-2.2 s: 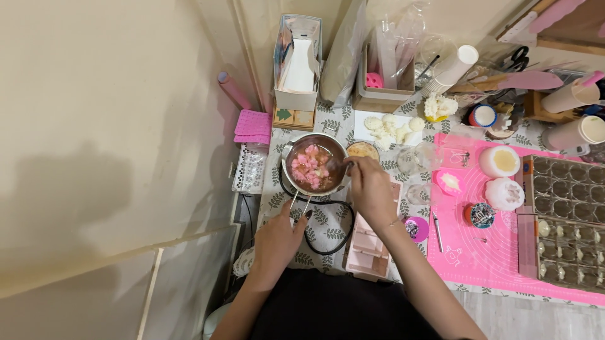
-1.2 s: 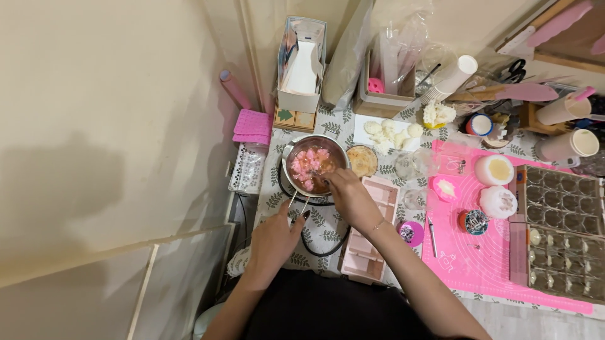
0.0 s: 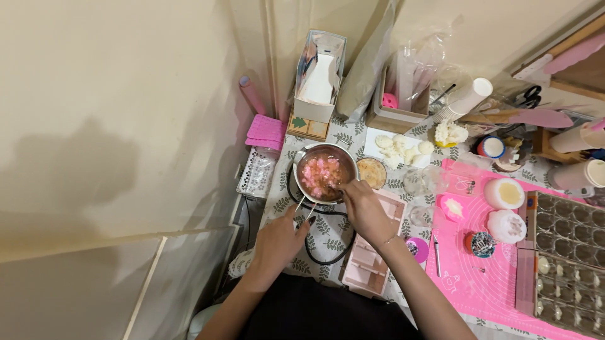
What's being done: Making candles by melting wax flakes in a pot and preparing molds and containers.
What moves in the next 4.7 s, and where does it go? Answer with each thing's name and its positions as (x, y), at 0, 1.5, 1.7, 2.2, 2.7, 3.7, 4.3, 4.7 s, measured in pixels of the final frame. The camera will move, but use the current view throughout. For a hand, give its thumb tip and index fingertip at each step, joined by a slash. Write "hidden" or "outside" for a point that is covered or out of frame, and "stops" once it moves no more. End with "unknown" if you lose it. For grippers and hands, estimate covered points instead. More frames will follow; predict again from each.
long metal spoon: (336, 188) (327, 188) (328, 179) (324, 170) stops
right hand: (346, 194)/(341, 186) (339, 191)/(332, 185) (338, 179)/(334, 177) (334, 176)/(327, 170) stops

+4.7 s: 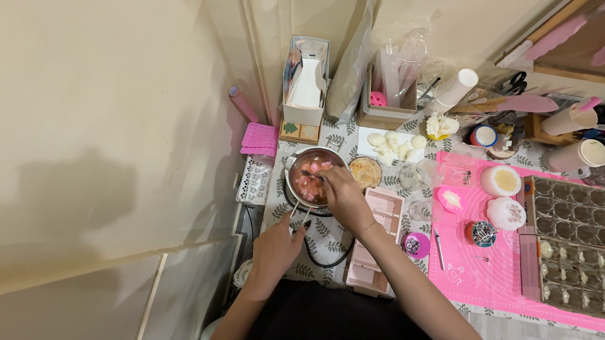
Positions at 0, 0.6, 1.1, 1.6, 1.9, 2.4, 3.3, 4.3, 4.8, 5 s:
long metal spoon: (313, 174) (316, 182) (323, 191) (311, 176) (334, 172) (339, 172) (309, 183) (331, 185) (342, 172) (342, 174)
right hand: (323, 182)/(317, 174) (324, 188)/(319, 181) (333, 193)/(330, 188) (320, 183)/(313, 175) (343, 182)/(338, 172) (347, 171)/(345, 167) (321, 192)/(312, 183) (340, 186)/(335, 184) (359, 177)/(352, 170) (353, 181)/(347, 173)

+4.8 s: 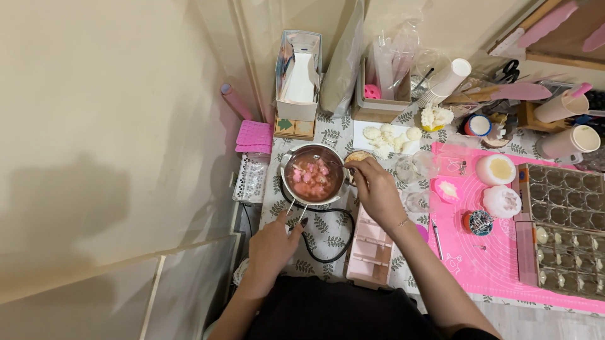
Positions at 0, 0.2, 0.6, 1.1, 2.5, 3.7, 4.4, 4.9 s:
long metal spoon: (340, 166) (340, 169) (346, 169) (336, 173) (326, 174) (325, 180) (322, 175) (344, 172)
right hand: (358, 171)/(350, 164) (352, 175)/(346, 168) (354, 170)/(351, 166) (348, 169)/(342, 168) (335, 174)/(331, 172) (335, 177)/(332, 172) (329, 177)/(325, 172) (358, 173)/(352, 169)

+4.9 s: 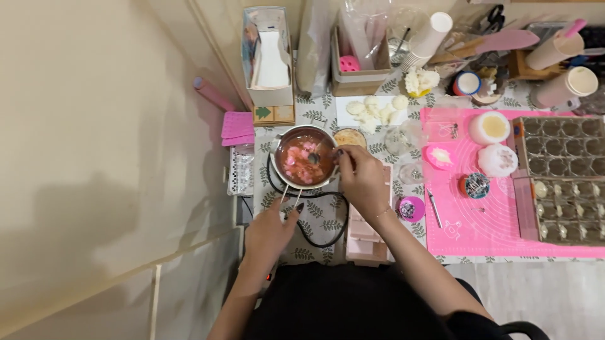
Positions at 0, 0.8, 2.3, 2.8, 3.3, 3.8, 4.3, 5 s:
long metal spoon: (328, 155) (310, 167) (301, 156) (300, 156) (302, 161) (311, 168) (321, 161) (477, 179)
right hand: (342, 154)/(336, 150) (323, 161)/(321, 159) (313, 148)/(311, 144) (315, 150)/(313, 146) (317, 160)/(310, 156) (335, 164)/(324, 165) (351, 160)/(339, 159) (514, 200)/(500, 190)

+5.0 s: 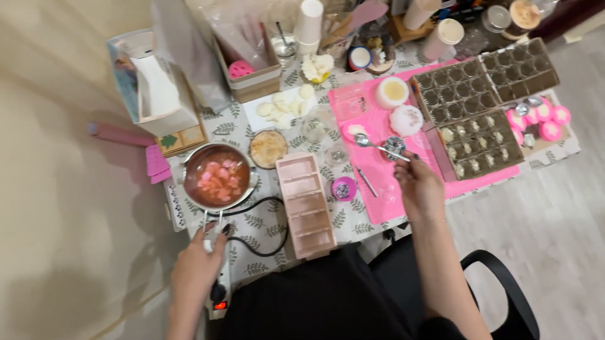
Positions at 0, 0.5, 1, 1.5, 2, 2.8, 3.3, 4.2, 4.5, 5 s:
steel melting pot with wire handle: (218, 177) (217, 179) (211, 179) (203, 182) (201, 186) (199, 187) (197, 189) (213, 171) stops
long metal spoon: (382, 149) (413, 160) (416, 170) (284, 158) (209, 163) (215, 184) (212, 173) (260, 165) (362, 183) (349, 167)
crumpled white tissue: (209, 245) (205, 248) (201, 248) (205, 247) (209, 248) (205, 250) (205, 252) (154, 266) (194, 262) (250, 250)
left hand: (223, 236)/(209, 225) (221, 238)/(210, 229) (218, 238)/(205, 231) (219, 239)/(208, 238) (221, 240)/(210, 239) (216, 243)/(205, 240) (215, 245)/(205, 242) (172, 252)/(136, 247) (206, 243)/(182, 230) (262, 231)/(244, 217)
right hand: (414, 160)/(402, 154) (437, 171)/(431, 167) (439, 179)/(432, 177) (316, 154)/(305, 153) (217, 162)/(206, 158) (216, 175)/(216, 180) (220, 161)/(214, 169) (297, 166)/(284, 164) (388, 182)/(377, 181) (380, 169)/(370, 168)

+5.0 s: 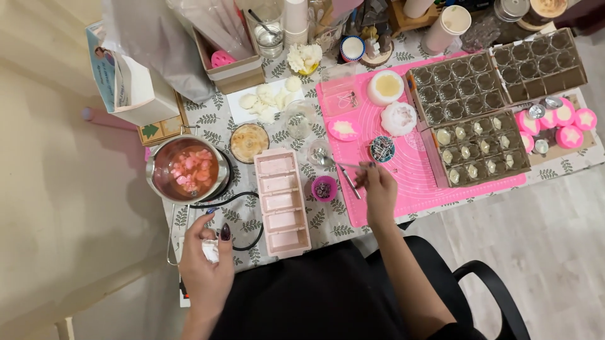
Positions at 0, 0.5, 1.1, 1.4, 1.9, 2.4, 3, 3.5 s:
long metal spoon: (339, 162) (319, 150) stops
crumpled white tissue: (211, 251) (222, 257) (282, 235) (292, 233) (348, 202) (358, 176) (363, 172) (357, 173)
small metal pin: (395, 170) (395, 170) (388, 164) (384, 161) (391, 140) hidden hidden hidden
left hand: (226, 232)/(208, 216) (236, 237)/(218, 221) (297, 223)/(284, 202) (307, 221)/(294, 199) (359, 199)/(357, 190) (363, 169)/(352, 151) (370, 168)/(359, 148) (363, 165)/(356, 149)
right hand: (371, 167)/(360, 166) (326, 148)/(325, 143) (382, 175)/(385, 172) (384, 164)/(388, 161) (390, 142)/(391, 139) (384, 150)/(386, 147) (383, 149)/(384, 147) (381, 151)/(381, 151)

